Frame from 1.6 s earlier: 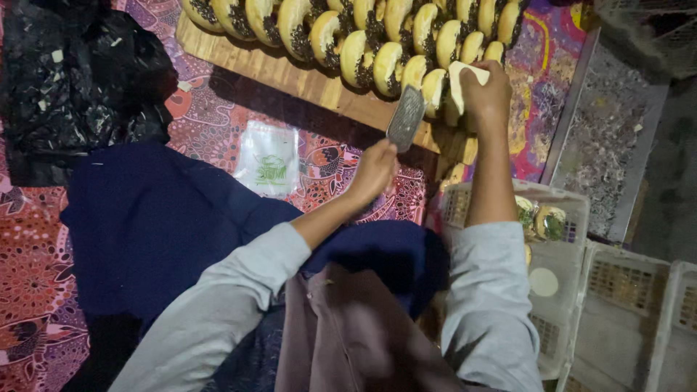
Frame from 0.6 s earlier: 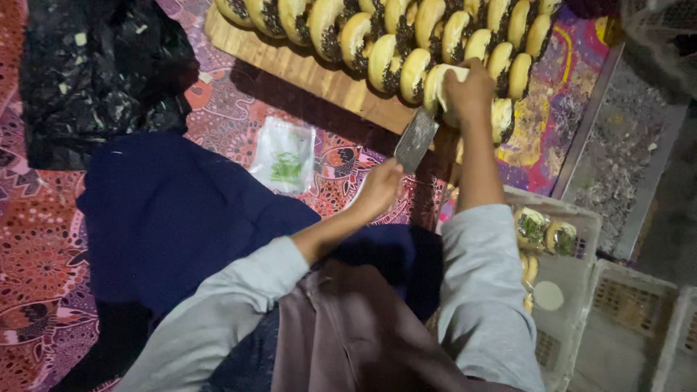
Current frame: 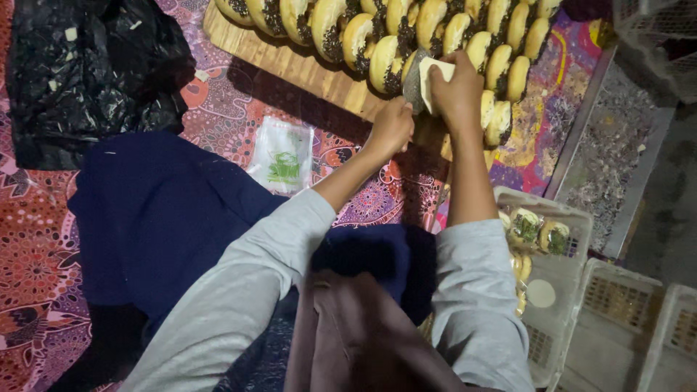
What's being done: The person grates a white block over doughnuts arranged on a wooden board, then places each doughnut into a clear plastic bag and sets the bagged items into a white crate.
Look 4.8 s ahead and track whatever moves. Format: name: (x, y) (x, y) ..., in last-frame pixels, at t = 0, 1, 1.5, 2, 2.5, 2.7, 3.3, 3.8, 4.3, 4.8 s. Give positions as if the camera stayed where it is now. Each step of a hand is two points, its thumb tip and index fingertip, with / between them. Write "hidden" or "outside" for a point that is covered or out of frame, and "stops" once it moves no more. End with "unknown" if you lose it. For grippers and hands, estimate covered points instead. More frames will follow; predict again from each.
metal hand grater: (413, 83) (379, 105) (388, 71) (382, 106) (358, 76) (368, 54) (357, 68) (322, 81) (346, 42) (323, 81)
white cheese block: (432, 78) (444, 64) (404, 66) (402, 56) (408, 54) (389, 52) (381, 36) (393, 33) (364, 34) (362, 16)
left hand: (410, 106)/(413, 115) (365, 133)/(366, 149) (387, 97)/(389, 109) (373, 130)/(373, 143) (348, 106)/(351, 120) (364, 81)/(365, 95) (354, 99)/(355, 109) (311, 112)/(320, 121) (343, 65)/(345, 78) (311, 108)/(312, 114)
right hand: (436, 66)/(446, 62) (442, 47)/(451, 49) (406, 57)/(421, 49) (406, 45)/(419, 40) (406, 42)/(412, 40) (386, 41)/(398, 38) (383, 25)/(399, 20) (390, 19)/(398, 18) (364, 21)/(381, 14) (361, 1)/outside

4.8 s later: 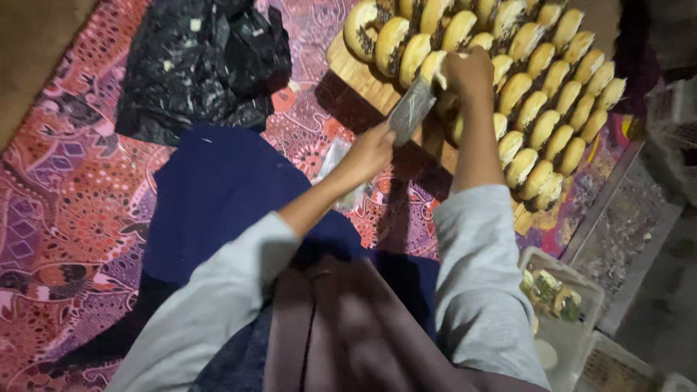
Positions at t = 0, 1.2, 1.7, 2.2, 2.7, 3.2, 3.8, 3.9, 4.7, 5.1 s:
metal hand grater: (412, 111) (404, 66) (360, 103) (395, 39) (378, 63) (339, 66) (366, 33) (364, 36) (107, 149) (386, 162)
white cheese block: (449, 65) (424, 47) (446, 40) (414, 38) (401, 34) (415, 26) (381, 27) (380, 29) (504, 137) (530, 269)
left hand: (394, 132)/(392, 137) (399, 87)/(398, 101) (346, 135)/(354, 139) (387, 62)/(388, 74) (370, 90)/(370, 103) (325, 95)/(336, 102) (358, 60)/(367, 66) (358, 62)/(368, 68) (126, 182)/(139, 184) (356, 194)/(363, 202)
right hand: (453, 53)/(466, 54) (428, 38)/(440, 34) (454, 29)/(453, 30) (415, 25)/(426, 21) (409, 20)/(425, 19) (418, 10)/(423, 10) (388, 11)/(405, 6) (385, 9)/(405, 5) (517, 122)/(499, 122) (543, 265)/(540, 257)

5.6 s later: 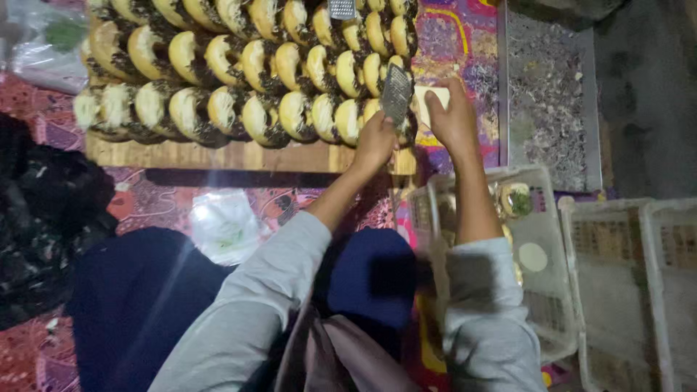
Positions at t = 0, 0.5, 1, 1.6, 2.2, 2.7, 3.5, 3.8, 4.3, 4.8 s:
metal hand grater: (396, 95) (395, 78) (394, 104) (368, 76) (363, 101) (340, 91) (337, 112) (309, 139) (315, 82) (310, 103)
white cheese block: (429, 105) (409, 77) (401, 67) (381, 71) (372, 67) (365, 77) (346, 76) (361, 77) (326, 77) (323, 68)
left hand: (389, 118)/(394, 125) (400, 103)/(403, 110) (393, 132)/(397, 141) (369, 95)/(371, 107) (362, 127)/(367, 137) (339, 116)/(346, 120) (335, 140)/(340, 147) (306, 167)/(314, 171) (318, 109)/(325, 113) (313, 129)/(316, 135)
right hand: (430, 95)/(439, 86) (407, 72)/(416, 60) (400, 64)/(408, 55) (378, 66)/(390, 56) (370, 60)/(382, 50) (358, 65)/(371, 59) (342, 67)/(362, 57) (355, 69)/(367, 66) (320, 72)/(337, 64) (321, 65)/(340, 57)

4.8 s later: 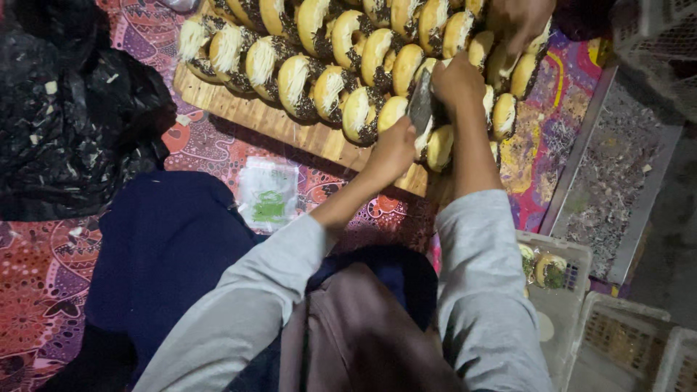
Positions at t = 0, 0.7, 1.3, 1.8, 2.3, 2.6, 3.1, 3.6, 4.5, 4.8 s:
metal hand grater: (420, 102) (408, 79) (375, 94) (384, 67) (349, 82) (354, 53) (339, 76) (332, 34) (299, 21) (290, 33)
white cheese block: (438, 68) (422, 67) (417, 55) (398, 56) (397, 43) (376, 49) (369, 38) (349, 27) (325, 18) (321, 15)
left hand: (412, 129)/(410, 135) (404, 103)/(406, 111) (361, 126)/(367, 133) (381, 91)/(381, 96) (339, 117)/(349, 118) (352, 79)/(358, 85) (337, 99)/(342, 98) (331, 59)/(339, 68) (297, 52)/(308, 60) (295, 65)/(303, 70)
right hand: (439, 65)/(459, 63) (426, 57)/(446, 61) (417, 40)/(438, 41) (400, 39)/(421, 44) (396, 28)/(422, 25) (373, 28)/(396, 31) (366, 20)/(388, 26) (345, 7)/(367, 11) outside/(342, 1) outside/(332, 2)

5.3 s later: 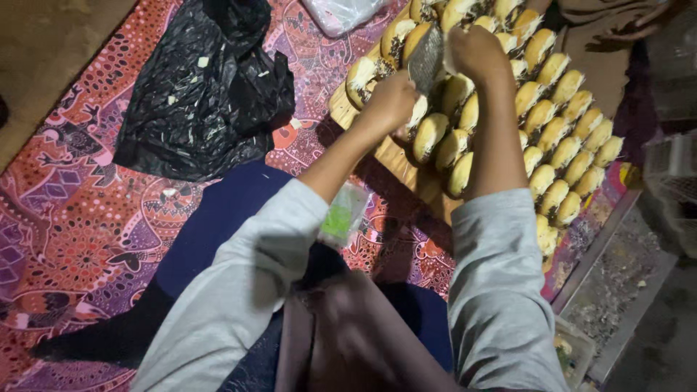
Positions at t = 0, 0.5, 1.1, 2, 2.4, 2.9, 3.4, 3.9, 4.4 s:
metal hand grater: (426, 59) (413, 55) (388, 29) (373, 56) (256, 94) (382, 34) (390, 24) (330, 62) (235, 90)
white cheese block: (451, 54) (445, 42) (439, 28) (462, 22) (473, 20) (438, 20) (415, 34) (422, 30) (451, 22)
left hand: (408, 84)/(412, 90) (406, 85)/(410, 91) (375, 54)/(385, 65) (355, 79)/(362, 96) (245, 124)/(261, 135) (370, 62)/(379, 73) (386, 50)/(393, 63) (317, 94)/(327, 106) (229, 121)/(244, 130)
right hand: (457, 30)/(464, 55) (440, 33)/(444, 40) (445, 2)/(450, 28) (424, 40)/(430, 32) outside/(489, 20) outside/(449, 30) (424, 33)/(432, 31) (437, 33)/(442, 35) outside/(455, 14)

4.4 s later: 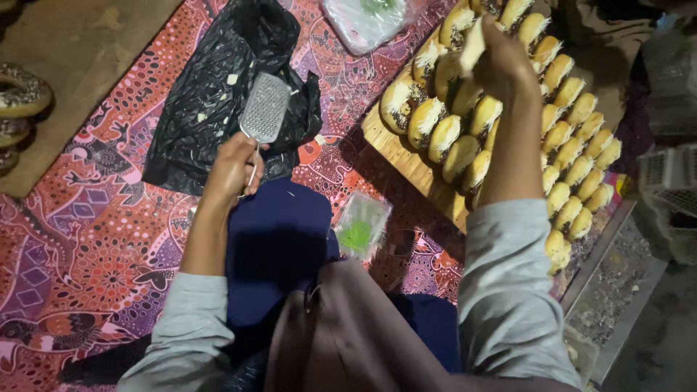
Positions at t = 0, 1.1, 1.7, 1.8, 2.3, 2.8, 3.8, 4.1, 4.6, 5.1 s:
metal hand grater: (265, 108) (421, 64) (248, 79) (223, 81) (202, 87) (221, 96) stops
white cheese block: (473, 47) hidden (431, 35) (368, 61) (243, 61) (258, 73) stops
clear plastic bag with green logo: (360, 225) (360, 225) (360, 225) (360, 225) (360, 225) (360, 225) (386, 235) (424, 255) (484, 257) (494, 236)
left hand: (251, 136)/(265, 145) (408, 86)/(413, 97) (239, 112)/(253, 118) (219, 116)/(234, 121) (200, 117)/(213, 129) (312, 152)/(315, 147) (392, 247)/(407, 227) (411, 226)/(420, 206) (492, 246)/(492, 234) (500, 205)/(506, 212)
right hand: (492, 22)/(475, 37) (444, 44)/(461, 42) (446, 24)/(435, 30) (373, 50)/(368, 51) (251, 50)/(261, 39) (384, 261)/(378, 253) (394, 235)/(395, 231) (444, 282)/(464, 267) (474, 277)/(480, 264) (548, 255)/(543, 263)

